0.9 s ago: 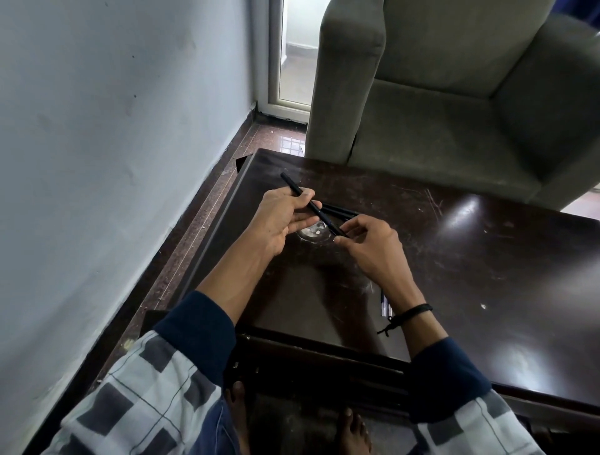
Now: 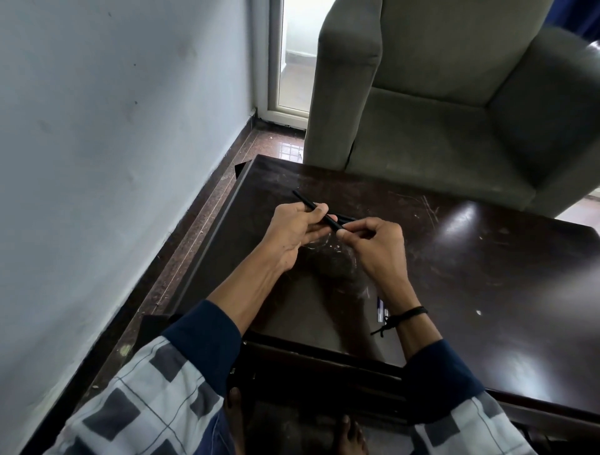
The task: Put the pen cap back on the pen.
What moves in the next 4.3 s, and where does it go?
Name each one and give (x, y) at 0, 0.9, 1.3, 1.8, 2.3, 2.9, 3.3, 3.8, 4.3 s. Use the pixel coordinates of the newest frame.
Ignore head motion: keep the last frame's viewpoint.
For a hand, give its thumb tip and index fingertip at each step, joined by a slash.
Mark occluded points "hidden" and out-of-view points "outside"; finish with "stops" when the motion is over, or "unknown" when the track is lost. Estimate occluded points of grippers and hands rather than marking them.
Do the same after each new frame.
pair of black pens: (346, 220) (346, 220) (346, 220) (346, 220) (346, 220) (346, 220) (323, 212) (327, 214) (327, 217)
bunch of blue pen refills: (382, 306) (382, 306) (382, 306) (382, 306) (314, 278) (259, 264) stops
left hand: (324, 209)/(327, 212) (287, 195)/(291, 192) (287, 194)/(291, 192) (283, 189)/(286, 187) (259, 178)/(262, 175) (253, 175)/(258, 173) (249, 175)/(252, 172) stops
right hand: (341, 233)/(344, 229) (349, 229)/(350, 225) (348, 230)/(354, 223) (384, 279)/(391, 274) (320, 275)/(321, 273) (260, 255)/(265, 253) (325, 222)/(327, 215) (329, 222)/(331, 212) (335, 225)/(324, 212)

